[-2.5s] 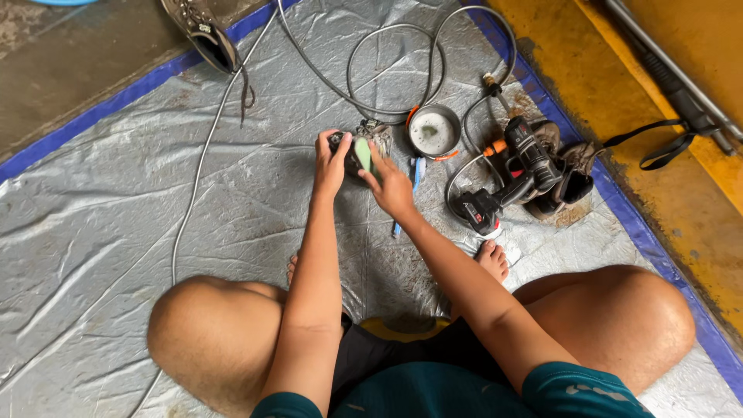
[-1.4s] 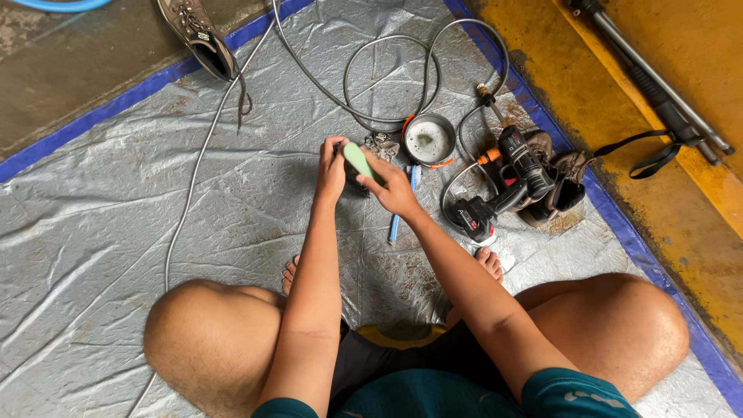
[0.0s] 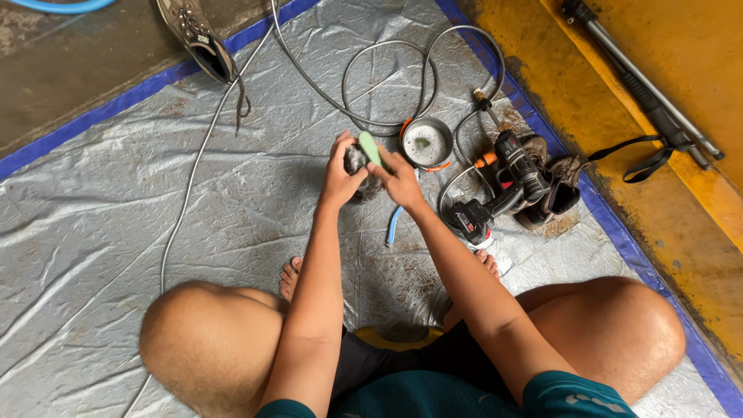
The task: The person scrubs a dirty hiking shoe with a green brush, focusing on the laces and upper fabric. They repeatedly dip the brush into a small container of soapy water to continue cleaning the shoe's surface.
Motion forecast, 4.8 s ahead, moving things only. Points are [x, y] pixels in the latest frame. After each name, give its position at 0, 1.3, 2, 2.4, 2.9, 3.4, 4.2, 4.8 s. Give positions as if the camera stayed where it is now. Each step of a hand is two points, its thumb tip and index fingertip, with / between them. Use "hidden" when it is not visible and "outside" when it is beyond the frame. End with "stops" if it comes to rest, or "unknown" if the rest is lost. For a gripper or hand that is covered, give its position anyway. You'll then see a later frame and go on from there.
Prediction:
green scrub brush: [371, 151] [370, 160] [356, 163] [368, 156] [359, 164] [366, 161] [361, 162] [371, 164]
soapy brown hiking shoe: [360, 172] [376, 188] [367, 204] [362, 200] [363, 204] [357, 198] [353, 193] [351, 191]
left hand: [369, 169]/[359, 140] [377, 177]/[367, 143] [371, 182]/[367, 161] [362, 184]/[363, 161] [355, 183]/[359, 161] [350, 180]/[350, 159] [343, 176]/[344, 153] [341, 168]/[344, 148]
right hand: [371, 164]/[376, 142] [375, 173]/[370, 151] [362, 175]/[356, 154] [371, 170]/[368, 149] [361, 175]/[358, 153] [366, 175]/[368, 153] [356, 177]/[366, 155] [364, 177]/[375, 159]

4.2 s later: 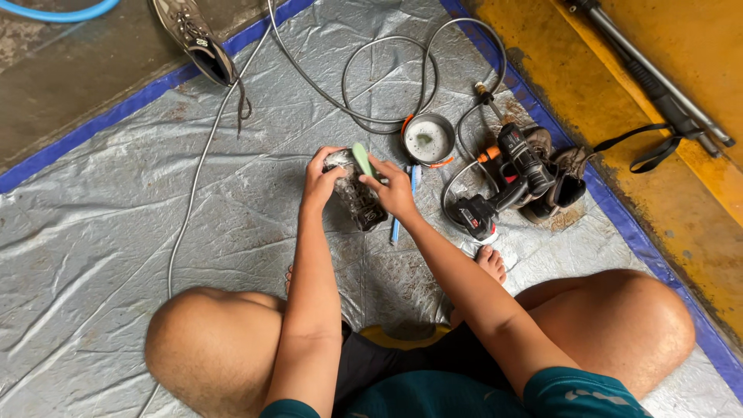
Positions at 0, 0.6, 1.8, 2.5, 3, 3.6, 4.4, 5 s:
green scrub brush: [363, 161] [374, 163] [364, 164] [371, 174] [371, 177] [357, 175] stops
left hand: [346, 176]/[347, 154] [344, 168]/[346, 148] [340, 154]/[341, 152] [340, 155]/[340, 152] [341, 150]/[339, 148] stops
right hand: [359, 177]/[368, 155] [367, 176]/[378, 158] [361, 181]/[370, 156] [362, 192]/[373, 170] [365, 192]/[372, 168] [358, 187]/[358, 164] [370, 180]/[359, 171] [367, 180]/[360, 165]

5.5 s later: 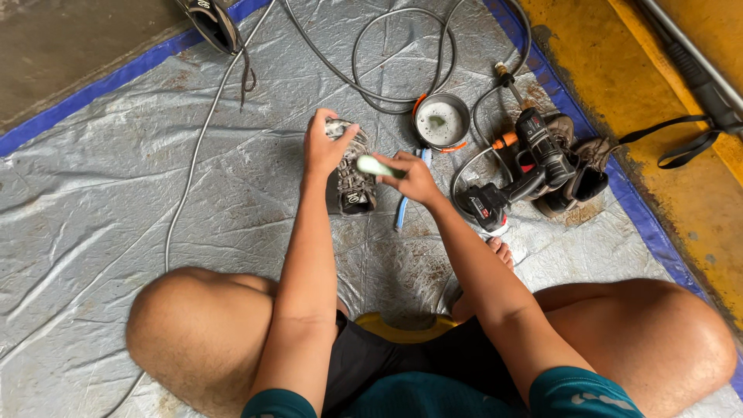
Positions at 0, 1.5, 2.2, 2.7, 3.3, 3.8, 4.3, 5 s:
green scrub brush: [378, 167] [385, 163] [374, 169] [377, 166] [387, 168] [387, 185] [385, 182] [370, 165]
soapy brown hiking shoe: [353, 170] [396, 174] [402, 166] [399, 167] [404, 165] [401, 167] stops
left hand: [361, 129]/[338, 119] [378, 194]/[361, 174] [368, 190]/[363, 171] [366, 189]/[362, 171] [366, 189]/[362, 169] [366, 189]/[360, 173] [366, 187]/[361, 171] [369, 190]/[359, 179]
right hand: [376, 179]/[374, 156] [389, 181]/[393, 161] [381, 185]/[382, 164] [385, 182]/[384, 162] [393, 187]/[394, 165] [397, 204]/[395, 179] [395, 202]/[392, 177] [378, 180]/[378, 162]

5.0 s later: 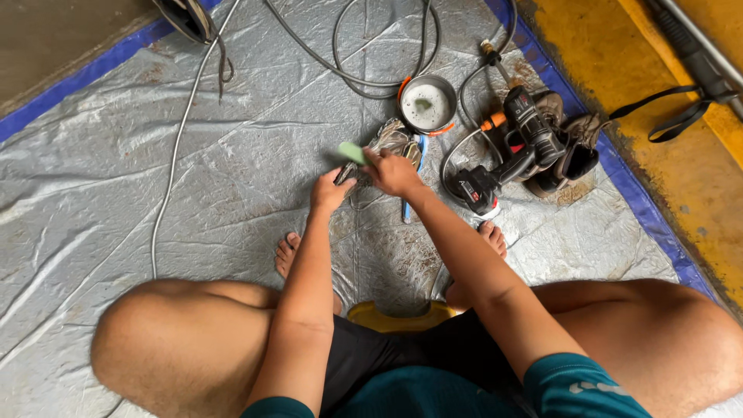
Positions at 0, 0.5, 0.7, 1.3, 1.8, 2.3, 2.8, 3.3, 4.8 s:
green scrub brush: [354, 153] [357, 145] [348, 158] [362, 165] [391, 148] [363, 166] [355, 157] [370, 150] [388, 153]
soapy brown hiking shoe: [384, 151] [380, 163] [385, 152] [389, 150] [360, 177] [369, 179] [369, 174] stops
left hand: [356, 179]/[345, 168] [355, 181]/[346, 170] [357, 181]/[347, 171] [364, 180]/[352, 171] [349, 201]/[337, 182] [359, 187]/[347, 173] [358, 185]/[347, 169] [357, 186]/[348, 163] [360, 184]/[349, 163]
right hand: [364, 168]/[363, 150] [369, 163]/[374, 161] [369, 167]/[354, 154] [367, 181]/[371, 159] [392, 161]/[403, 154] [372, 178]/[367, 159] [366, 175]/[362, 154] [378, 169]/[377, 147] [390, 177]/[397, 152]

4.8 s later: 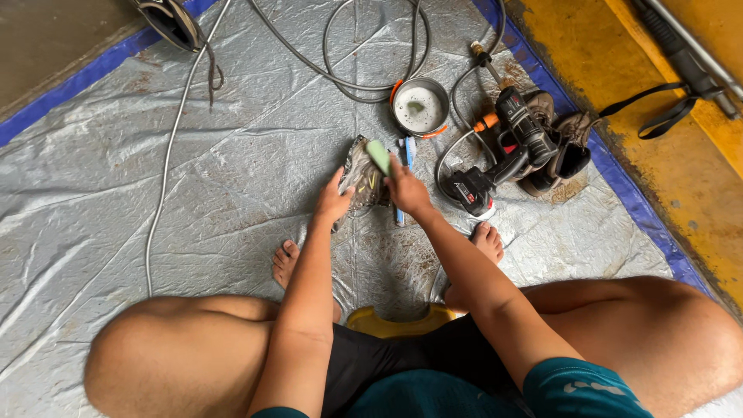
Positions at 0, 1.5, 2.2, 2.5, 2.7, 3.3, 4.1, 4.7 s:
green scrub brush: [381, 157] [373, 126] [368, 118] [378, 132] [379, 136] [360, 125] [363, 132] [372, 114]
soapy brown hiking shoe: [361, 178] [362, 148] [359, 139] [364, 141] [361, 136] [354, 136] stops
left hand: [353, 188]/[342, 168] [340, 127]/[340, 118] [372, 145]/[352, 105] [372, 155]/[360, 101] [370, 136]/[359, 101] [339, 115]/[344, 98] [337, 121]/[348, 99] [339, 126]/[350, 103]
right hand: [384, 181]/[390, 155] [382, 147]/[387, 122] [372, 134]/[376, 118] [381, 135]/[379, 143] [383, 142]/[379, 146] [367, 131]/[371, 142] [370, 133]/[379, 149] [375, 120]/[384, 139]

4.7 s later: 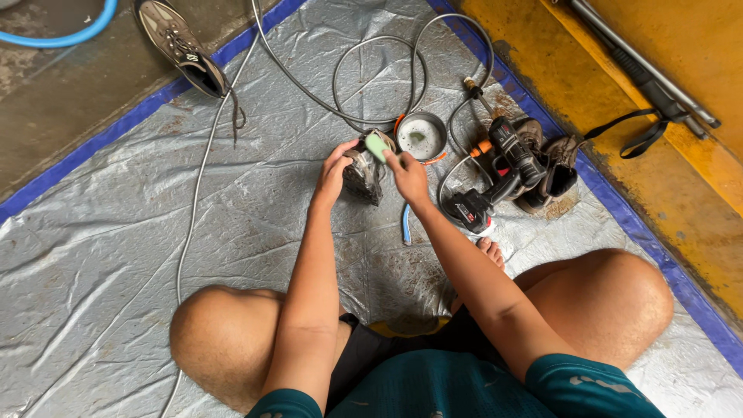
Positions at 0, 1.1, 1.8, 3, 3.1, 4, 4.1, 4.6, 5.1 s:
green scrub brush: [378, 147] [383, 160] [388, 147] [387, 130] [385, 137] [388, 154] [391, 155] [380, 150] [393, 147]
left hand: [350, 159]/[359, 139] [355, 163]/[352, 142] [356, 169]/[353, 143] [364, 174]/[362, 148] [363, 173]/[360, 147] [357, 171]/[352, 146] stops
right hand: [381, 153]/[390, 168] [387, 167]/[386, 178] [388, 158]/[399, 147] [389, 140]/[396, 132] [388, 150]/[391, 135] [380, 170]/[391, 153] [380, 174]/[394, 156] [373, 169]/[387, 144] [390, 164]/[395, 152]

